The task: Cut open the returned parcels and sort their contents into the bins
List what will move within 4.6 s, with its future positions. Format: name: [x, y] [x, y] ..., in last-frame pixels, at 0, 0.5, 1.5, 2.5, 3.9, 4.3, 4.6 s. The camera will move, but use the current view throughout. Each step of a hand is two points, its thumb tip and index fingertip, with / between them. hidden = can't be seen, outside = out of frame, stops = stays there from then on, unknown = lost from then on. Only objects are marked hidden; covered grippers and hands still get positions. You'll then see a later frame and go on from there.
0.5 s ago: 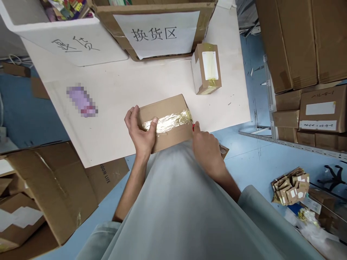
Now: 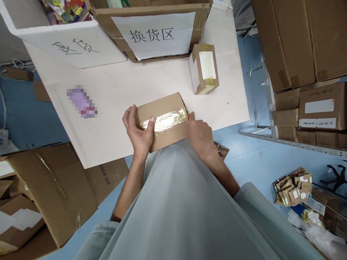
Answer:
long taped cardboard parcel: [163, 121] [164, 122] [142, 128] [164, 117] [165, 122] [165, 112] [164, 111]
red and black box cutter: [189, 119] [194, 130] [197, 116] [193, 125] stops
left hand: [156, 118]/[136, 105] [156, 119]/[136, 106] [101, 133]/[99, 133] [131, 124]/[135, 127] [151, 147]/[145, 141] [148, 138]/[147, 139] [148, 140]/[140, 135]
right hand: [192, 126]/[192, 115] [197, 136]/[197, 124] [192, 119]/[192, 116] [192, 108]/[197, 116] [187, 104]/[184, 94] [181, 84]/[186, 85] [185, 85]/[185, 83]

